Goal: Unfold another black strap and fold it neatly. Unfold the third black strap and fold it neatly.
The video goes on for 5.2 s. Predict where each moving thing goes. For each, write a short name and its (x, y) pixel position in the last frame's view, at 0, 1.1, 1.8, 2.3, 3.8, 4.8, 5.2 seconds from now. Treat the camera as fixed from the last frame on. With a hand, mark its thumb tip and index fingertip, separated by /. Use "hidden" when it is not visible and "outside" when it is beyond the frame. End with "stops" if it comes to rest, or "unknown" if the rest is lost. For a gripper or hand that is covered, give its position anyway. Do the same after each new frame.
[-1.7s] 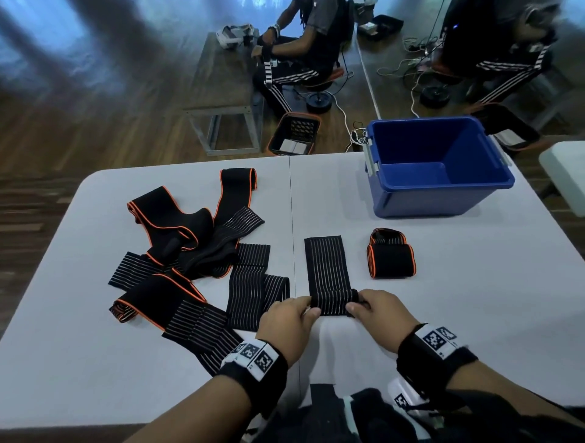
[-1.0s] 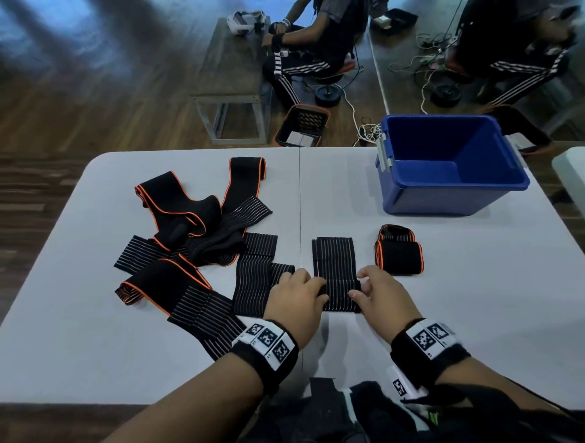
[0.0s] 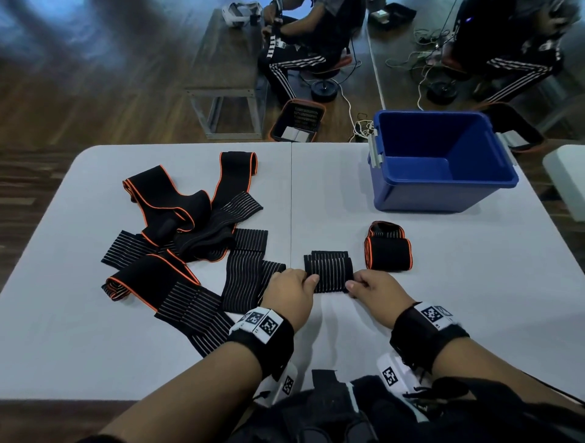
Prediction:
black strap with white stripes: (328, 272) (338, 256) stops
black strap with white stripes: (243, 278) (243, 278) (258, 298) (263, 356) (261, 375) (183, 328) (177, 329)
left hand: (314, 274)/(302, 295) (316, 274)/(313, 260) (235, 286)/(240, 282) (239, 321)/(249, 314) (196, 328)/(195, 314) (147, 239)/(138, 211) (169, 220)/(153, 162)
right hand: (348, 283)/(355, 296) (368, 277)/(367, 263) (313, 297)/(311, 294) (272, 308)/(259, 254) (277, 301)/(267, 291) (219, 245)/(197, 217) (214, 226)/(195, 177)

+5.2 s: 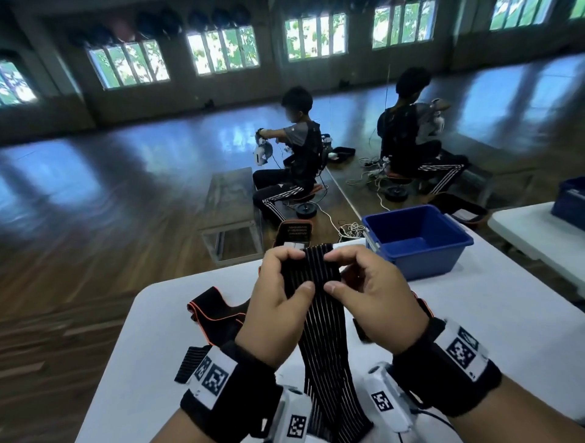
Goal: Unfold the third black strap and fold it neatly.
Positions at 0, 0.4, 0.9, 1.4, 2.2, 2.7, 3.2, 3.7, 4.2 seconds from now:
black strap with white stripes: (324, 343) (334, 314) (324, 311) (315, 268) (332, 357) (335, 364) (335, 364) (334, 361) (333, 358)
left hand: (307, 284)/(304, 255) (320, 273)/(322, 235) (295, 227)/(298, 214) (305, 288)/(305, 279) outside/(338, 436) (326, 374)/(324, 377) (315, 359)/(318, 364) (302, 278)/(306, 292) (304, 270)/(302, 286)
right hand: (328, 283)/(324, 258) (344, 270)/(331, 239) (328, 221)/(326, 211) (334, 276)/(331, 272) outside (363, 383)/(352, 366) (355, 356)/(343, 346) (327, 279)/(325, 272) (320, 287)/(324, 286)

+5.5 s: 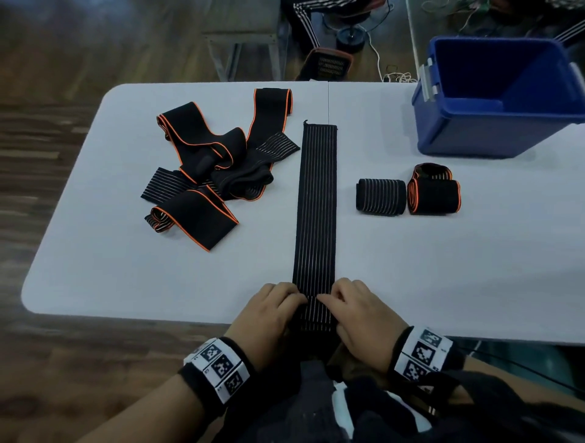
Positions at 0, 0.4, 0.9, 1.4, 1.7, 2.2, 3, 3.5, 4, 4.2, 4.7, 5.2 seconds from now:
left hand: (292, 324)/(305, 304) (295, 291)/(288, 275) (292, 288)/(297, 275) (290, 293)/(297, 275) (294, 285)/(298, 282) (300, 279)/(294, 290) (304, 293)/(303, 254) (305, 266)/(305, 279) (308, 265)/(303, 247) (308, 265)/(307, 248) (304, 261)/(304, 253) (303, 255)/(297, 269)
right hand: (347, 324)/(321, 301) (331, 294)/(334, 286) (329, 292)/(328, 268) (335, 296)/(331, 269) (339, 281)/(339, 292) (338, 272)/(350, 291) (343, 289)/(337, 256) (346, 262)/(349, 282) (344, 262)/(348, 249) (343, 261)/(342, 244) (344, 262)/(340, 256) (339, 254)/(353, 274)

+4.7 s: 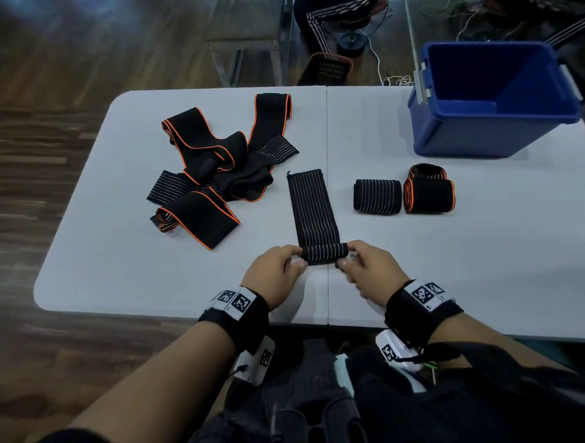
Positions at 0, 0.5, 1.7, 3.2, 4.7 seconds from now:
black strap with white stripes: (315, 220) (319, 228) (324, 236) (312, 254) (436, 232)
left hand: (302, 260)/(303, 252) (301, 254)/(296, 267) (306, 254)/(303, 263) (308, 270)/(300, 239) (415, 236)/(417, 228)
right hand: (341, 260)/(337, 254) (336, 253)/(350, 272) (338, 253)/(342, 265) (330, 264)/(323, 239) (481, 224)/(486, 214)

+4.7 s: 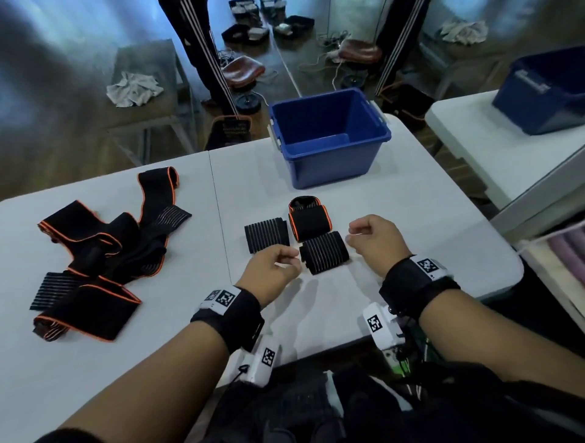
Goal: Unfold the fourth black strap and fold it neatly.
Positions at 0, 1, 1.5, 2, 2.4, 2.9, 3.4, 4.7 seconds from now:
black strap with orange edges: (93, 309) (101, 310) (92, 326) (89, 332) (140, 338) (142, 343) (132, 322) (36, 215)
left hand: (299, 264)/(298, 256) (44, 314)/(38, 309) (48, 364)/(46, 359) (39, 361)/(37, 355) (104, 327)/(100, 296) (89, 306)/(92, 297) (88, 282)/(95, 276) outside
right hand: (347, 237)/(350, 227) (129, 297)/(128, 291) (74, 311)/(79, 302) (74, 335)/(71, 323) (133, 319)/(120, 319) (137, 306)/(138, 294) (114, 277)/(111, 259) (20, 159)/(18, 155)

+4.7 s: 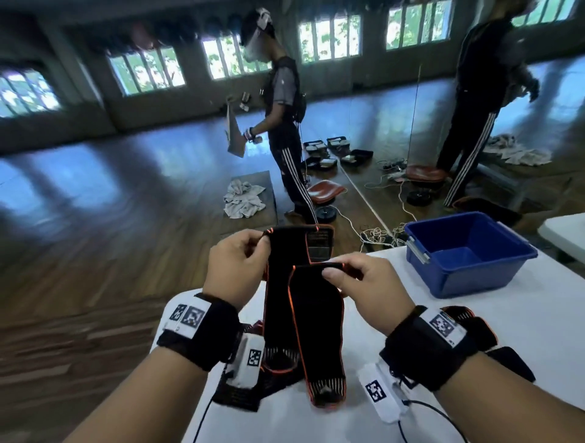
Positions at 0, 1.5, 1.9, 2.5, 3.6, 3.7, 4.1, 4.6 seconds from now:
black strap with orange edges: (306, 311) (400, 283) (393, 310) (382, 307) (375, 379) (373, 379) stops
left hand: (268, 237)/(274, 244) (381, 276)/(379, 248) (379, 277)/(374, 247) (362, 266)/(354, 240) (381, 434)/(366, 417) (360, 378)/(351, 377) (354, 332)/(344, 328) (349, 380)/(355, 373)
right hand: (326, 271)/(324, 268) (419, 252)/(405, 236) (391, 259)/(379, 241) (385, 265)/(380, 250) (430, 420)/(405, 414) (408, 379)/(390, 373) (381, 342)/(370, 326) (402, 369)/(388, 361)

